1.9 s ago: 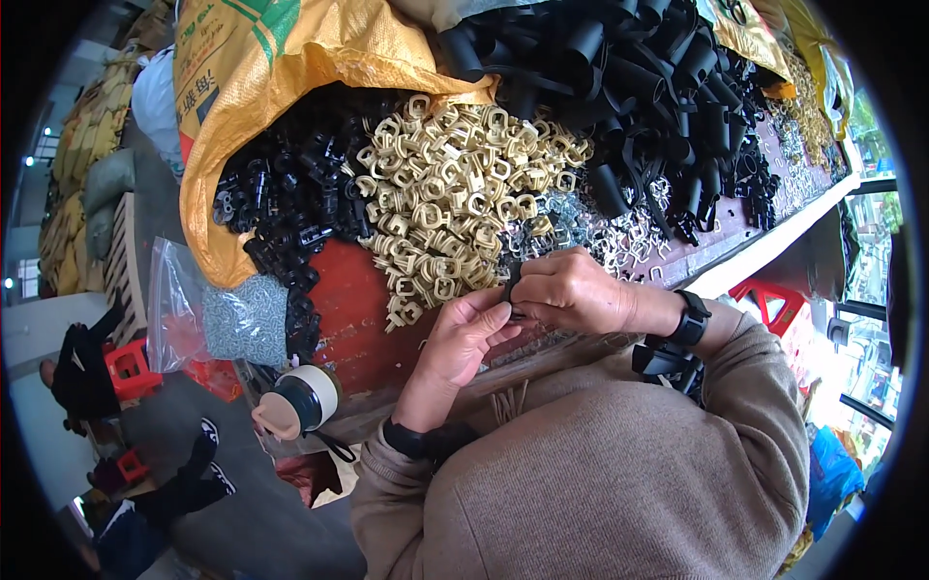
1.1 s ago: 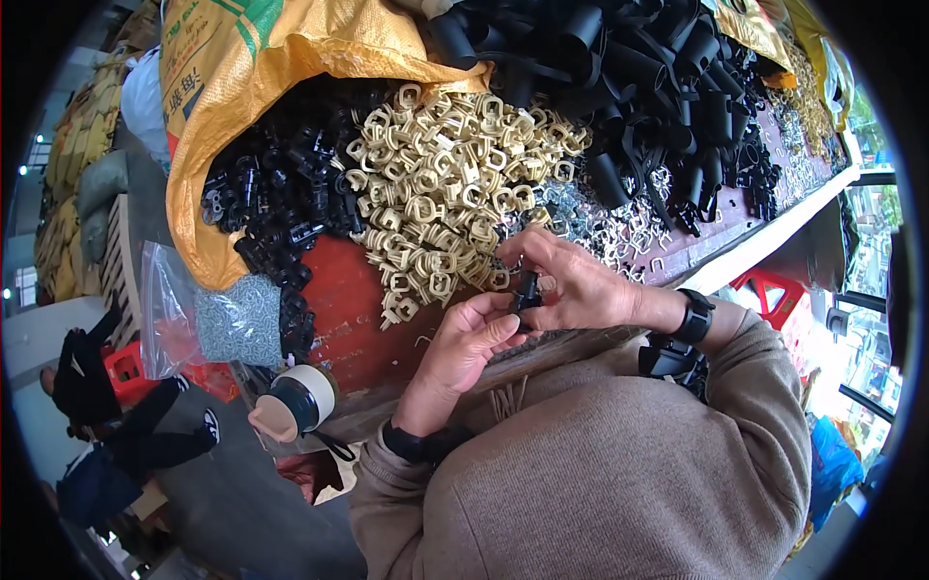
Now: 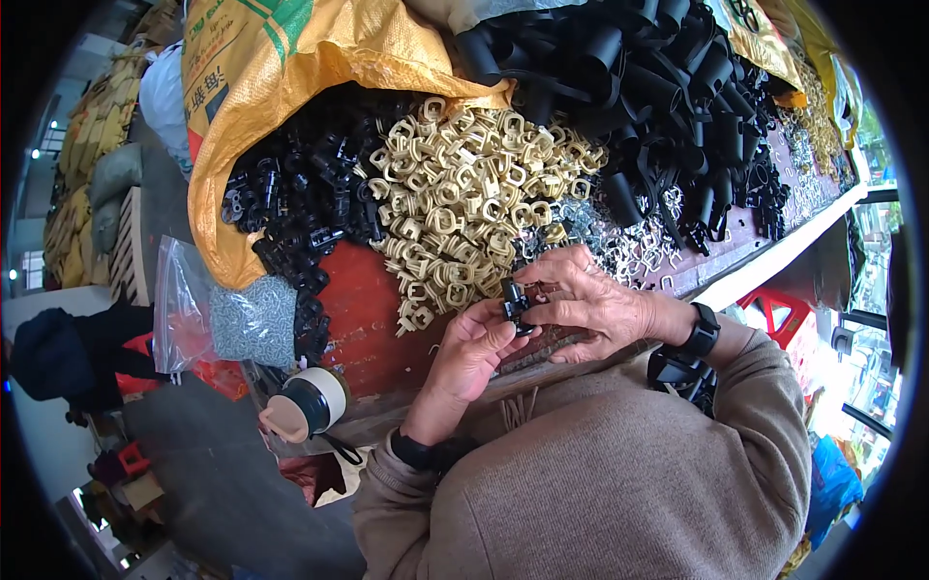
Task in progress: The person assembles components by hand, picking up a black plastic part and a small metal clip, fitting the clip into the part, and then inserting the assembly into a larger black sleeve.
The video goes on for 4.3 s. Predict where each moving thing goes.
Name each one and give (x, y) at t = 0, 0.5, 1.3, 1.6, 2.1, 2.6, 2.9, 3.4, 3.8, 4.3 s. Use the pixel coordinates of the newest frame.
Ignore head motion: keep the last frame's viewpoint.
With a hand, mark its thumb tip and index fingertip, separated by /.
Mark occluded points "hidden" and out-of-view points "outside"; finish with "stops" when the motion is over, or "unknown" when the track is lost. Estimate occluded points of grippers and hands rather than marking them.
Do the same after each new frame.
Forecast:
small black plastic part: (517, 304) (522, 310) (522, 311) (522, 311) (526, 318) (534, 319) (519, 312) (525, 313) (527, 302) (537, 284)
left hand: (506, 324)/(514, 303) (517, 334)/(522, 308) (511, 327)/(517, 310) (511, 327)/(515, 307) (515, 329)/(522, 313) (520, 328)/(536, 314) (508, 327)/(522, 311) (510, 329)/(522, 315) (514, 316)/(524, 303) (517, 299)/(524, 282)
right hand: (556, 358)/(526, 316) (560, 362)/(530, 325) (553, 353)/(527, 317) (560, 351)/(536, 323) (554, 351)/(529, 326) (565, 352)/(544, 332) (596, 326)/(583, 298) (585, 306)/(586, 288) (577, 302)/(585, 286) (560, 294)/(563, 297)

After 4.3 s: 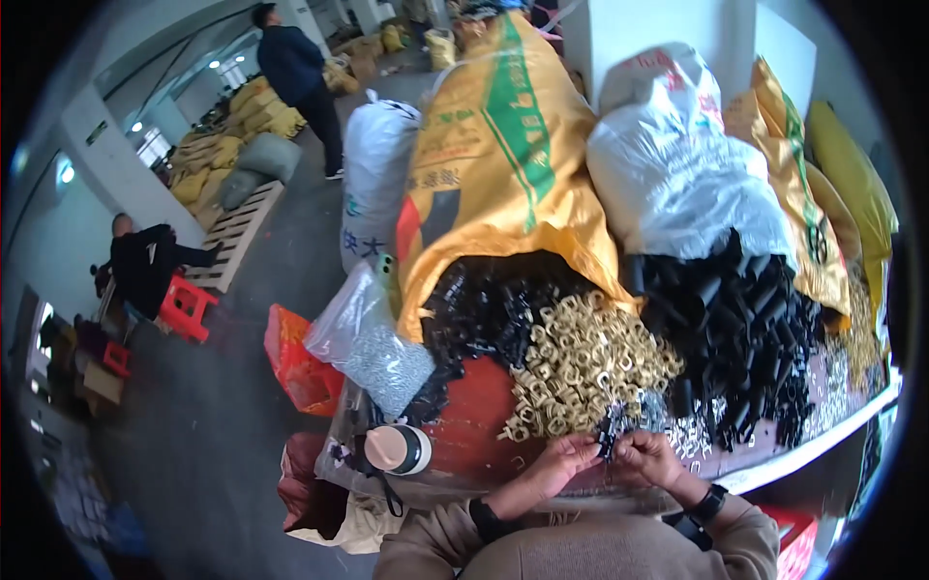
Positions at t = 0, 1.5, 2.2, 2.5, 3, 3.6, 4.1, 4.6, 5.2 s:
small black plastic part: (605, 439) (600, 435) (602, 442) (601, 442) (594, 433) (597, 431) (598, 440) (601, 446) (587, 433)
beige plastic ring clip: hidden hidden hidden hidden (622, 423) (611, 437) (613, 446) (597, 459) (585, 441)
right hand: (619, 449)/(620, 453) (615, 454)/(613, 445) (612, 470)/(610, 457) (611, 455)/(617, 445) (622, 429)/(625, 422) (617, 436)/(609, 439) (623, 438)/(618, 446) (612, 447)/(616, 441) (645, 413)/(650, 405)

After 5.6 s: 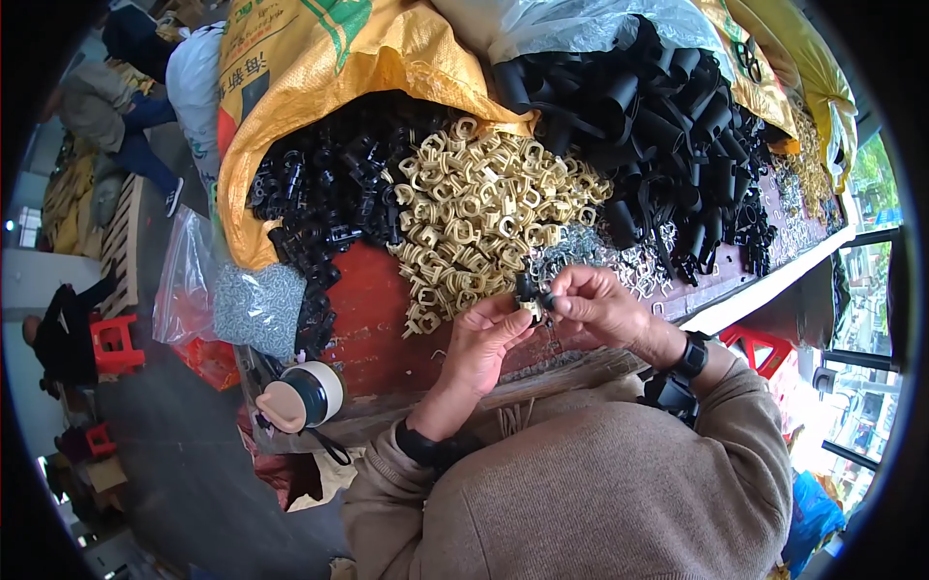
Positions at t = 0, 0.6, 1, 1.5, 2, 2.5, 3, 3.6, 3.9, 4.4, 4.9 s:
small black plastic part: (528, 296) (536, 309) (526, 304) (521, 300) (522, 317) (518, 314) (519, 313) (517, 313) (522, 316) (528, 318) (527, 306)
black plastic sleeve with strap: (621, 223) (621, 223) (621, 223) (632, 231) (566, 311) (562, 310) (555, 321) (560, 327) (569, 325) (573, 320) (579, 311)
left hand: (520, 313)/(525, 301) (523, 316)/(534, 308) (515, 317)/(529, 311) (511, 311)/(514, 296) (521, 324)/(525, 306) (528, 321)/(520, 300) (524, 313)/(519, 296) (533, 331)/(520, 283) (544, 338)/(532, 282) (534, 337)/(517, 277) (537, 334)/(504, 261)
right hand: (558, 301)/(559, 306) (539, 330)/(540, 307) (601, 267)/(605, 234) (649, 237)/(639, 217) (589, 281)/(562, 291) (579, 284)/(552, 291) (560, 297)/(536, 293) (550, 383)/(511, 296) (556, 356)/(522, 297) (556, 349)/(523, 298) (556, 350)/(521, 286)

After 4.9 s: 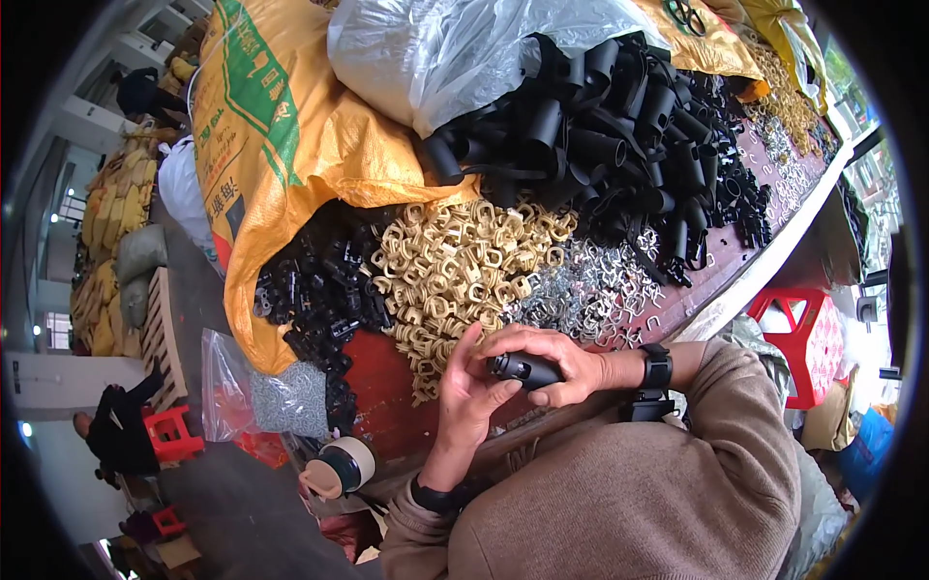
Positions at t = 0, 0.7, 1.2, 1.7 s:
black plastic sleeve with strap: (533, 371) (516, 391) (515, 406) (502, 409)
left hand: (518, 387)/(480, 324) (492, 364)/(485, 289) (491, 373)/(504, 312) (480, 381)/(481, 315)
right hand: (533, 402)/(489, 352) (520, 422)/(487, 384) (526, 432)/(500, 410) (517, 420)/(486, 401)

